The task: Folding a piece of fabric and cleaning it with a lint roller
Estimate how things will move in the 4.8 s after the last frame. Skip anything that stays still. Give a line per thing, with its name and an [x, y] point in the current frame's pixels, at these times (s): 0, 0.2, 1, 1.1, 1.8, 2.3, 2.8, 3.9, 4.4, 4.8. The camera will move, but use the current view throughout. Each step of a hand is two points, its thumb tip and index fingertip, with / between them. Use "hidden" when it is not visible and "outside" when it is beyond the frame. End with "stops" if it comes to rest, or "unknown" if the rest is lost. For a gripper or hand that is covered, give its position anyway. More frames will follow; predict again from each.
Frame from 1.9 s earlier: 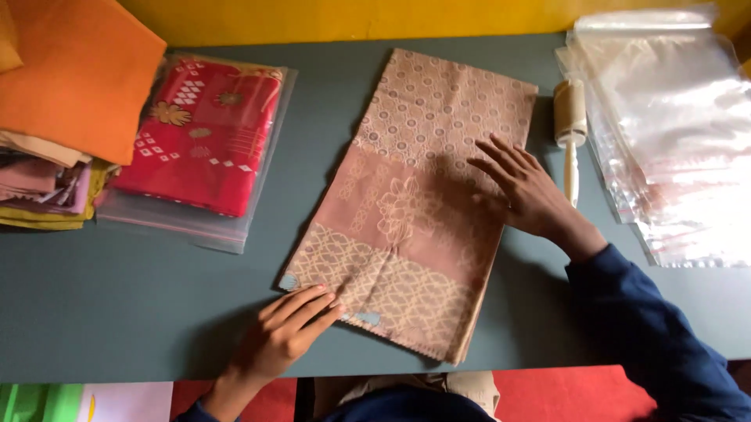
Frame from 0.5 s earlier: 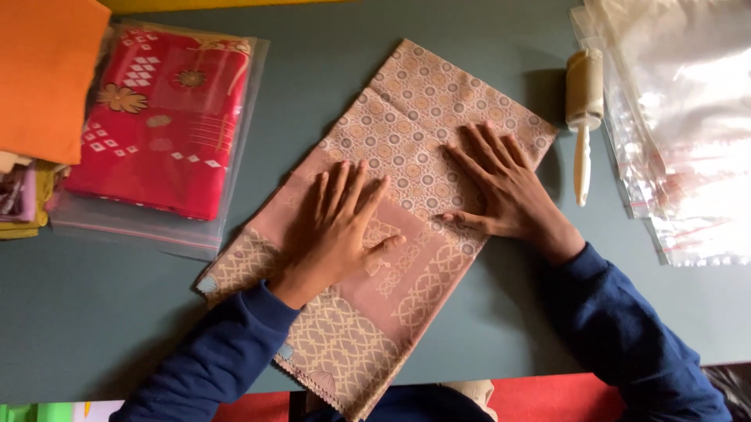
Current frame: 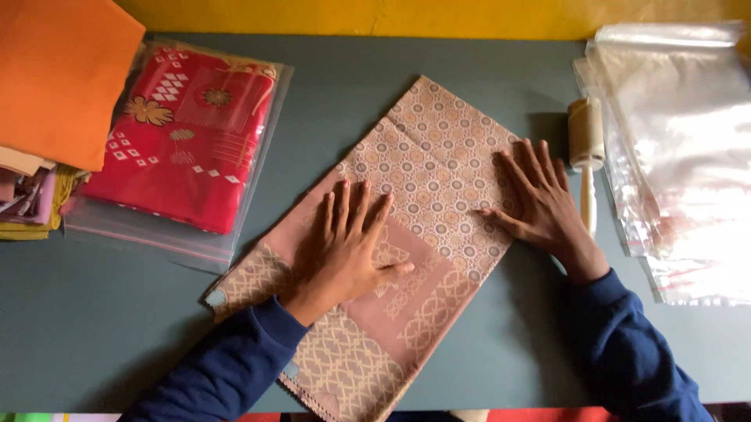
cream lint roller: [586, 145] [586, 145] [565, 137] [497, 170] [564, 145] [484, 191] [487, 205] [507, 215] [512, 220] [517, 172]
left hand: [415, 269]/[388, 194] [409, 250]/[380, 183] [417, 277]/[401, 195] [418, 277]/[393, 192] stops
right hand: [481, 218]/[502, 152] [489, 213]/[511, 146] [584, 181]/[581, 159] [545, 216]/[541, 218] [588, 179]/[574, 154] [530, 218]/[518, 198] [527, 233]/[502, 208] [548, 233]/[525, 200] [556, 240]/[528, 203] [535, 215]/[537, 169]

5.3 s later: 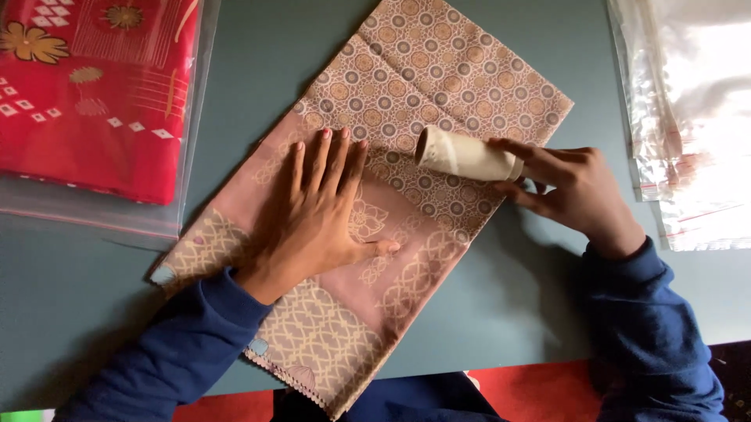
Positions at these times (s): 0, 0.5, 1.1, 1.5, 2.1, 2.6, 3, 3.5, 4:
cream lint roller: [473, 157] [541, 100] [543, 104] [475, 217] [523, 176] [554, 155] [492, 174] [489, 162] [503, 158]
right hand: [499, 189]/[494, 144] [547, 136]/[565, 93] [539, 138]/[579, 105] [506, 239]/[492, 198] [549, 202]/[534, 155] [565, 190]/[557, 132] [514, 199]/[506, 146] [514, 192]/[506, 147] [532, 178]/[526, 140]

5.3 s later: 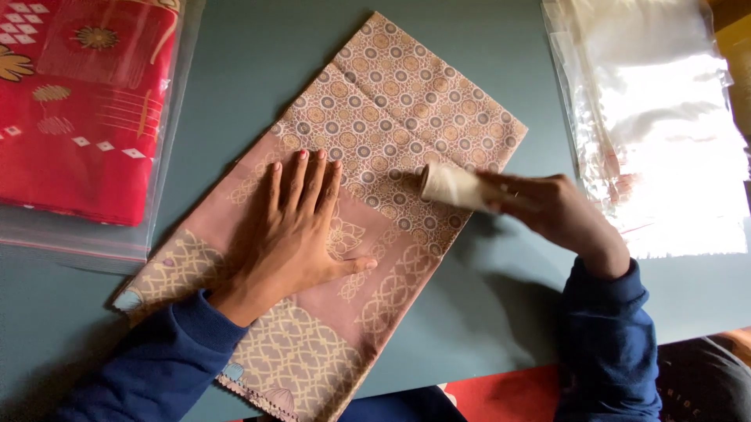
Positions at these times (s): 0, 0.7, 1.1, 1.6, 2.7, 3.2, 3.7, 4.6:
cream lint roller: [465, 190] [485, 150] [513, 136] [504, 167] [451, 244] [454, 254] [438, 234] [441, 270]
right hand: [500, 203]/[487, 179] [508, 176]/[504, 142] [536, 162]/[536, 131] [538, 179]/[527, 155] [484, 256]/[465, 233] [487, 266]/[462, 235] [469, 249]/[451, 223] [471, 273]/[449, 249]

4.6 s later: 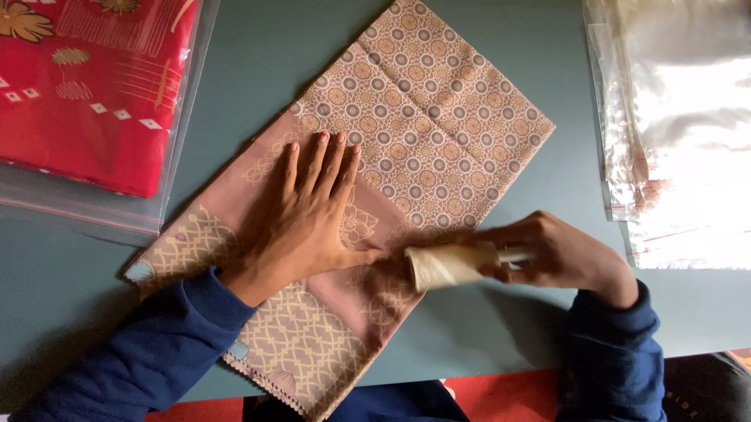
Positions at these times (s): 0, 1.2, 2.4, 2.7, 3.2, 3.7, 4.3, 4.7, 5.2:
cream lint roller: [456, 265] [454, 228] [567, 127] [444, 200] [518, 124] [552, 110] [507, 165] [507, 175] [527, 158]
left hand: [388, 261]/[354, 145] [383, 230]/[355, 146] [389, 257]/[361, 149] [388, 263]/[369, 155] [387, 265]/[382, 168] [380, 269]/[399, 198] stops
right hand: [488, 270]/[466, 243] [481, 249]/[468, 220] [566, 159]/[589, 129] [468, 223]/[467, 178] [518, 158]/[539, 115] [559, 145]/[559, 113] [537, 186]/[537, 151] [541, 189]/[537, 156] [553, 185]/[550, 153]

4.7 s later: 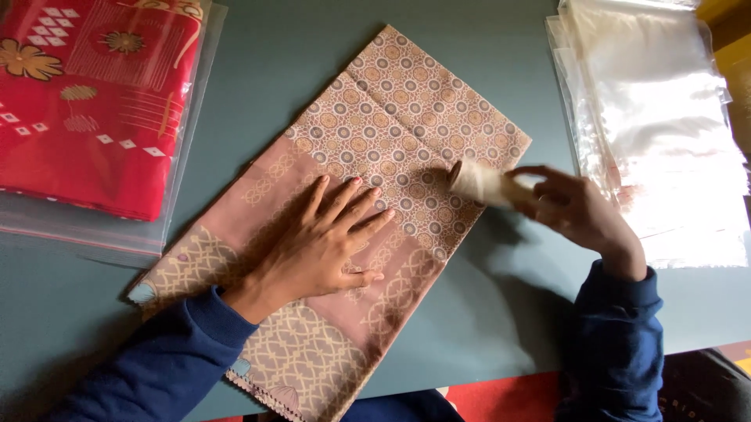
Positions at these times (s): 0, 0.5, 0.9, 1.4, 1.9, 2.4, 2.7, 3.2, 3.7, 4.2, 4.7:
cream lint roller: [492, 186] [509, 170] [506, 177] [443, 243] [463, 271] [451, 233] [454, 250] [525, 163] [444, 185] [464, 108] [441, 80]
left hand: [381, 278]/[393, 209] [380, 279]/[394, 209] [380, 278]/[393, 208] [384, 280]/[385, 195] [386, 281]/[387, 191] [386, 280]/[387, 190] [388, 281]/[388, 190] [386, 277]/[385, 191] [396, 320]/[409, 242] [384, 291]/[390, 213] [385, 293]/[390, 212]
right hand: [524, 198]/[518, 168] [535, 194]/[530, 165] [531, 198]/[525, 172] [472, 262]/[466, 240] [497, 280]/[473, 251] [484, 260]/[468, 232] [496, 271]/[483, 244] [542, 194]/[547, 144] [462, 211]/[458, 188] [481, 142]/[479, 125] [459, 114]/[450, 84]

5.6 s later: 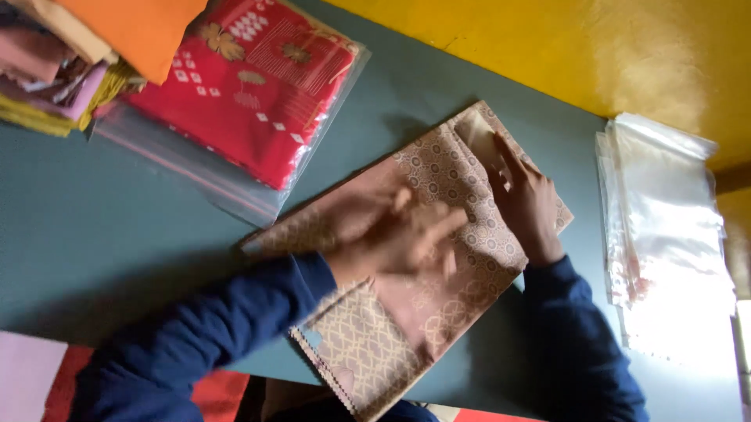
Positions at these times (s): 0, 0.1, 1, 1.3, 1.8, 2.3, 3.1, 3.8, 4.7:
cream lint roller: [482, 143] [480, 157] [390, 288] [369, 339] [405, 352] [438, 332] [551, 226] [343, 244] [603, 231]
left hand: [448, 271]/[461, 211] [428, 206]/[437, 175] [396, 194]/[404, 175] [395, 192]/[403, 174] [397, 190]/[405, 173] [397, 188]/[405, 172] [415, 310]/[376, 308] [415, 414]/[458, 365] [408, 273]/[409, 246]
right hand: [492, 169]/[494, 135] [491, 183]/[492, 150] [427, 313]/[417, 290] [402, 358]/[385, 332] [446, 367]/[427, 338] [466, 343]/[439, 323] [576, 246]/[569, 206] [372, 247]/[355, 225] [598, 252]/[618, 229]

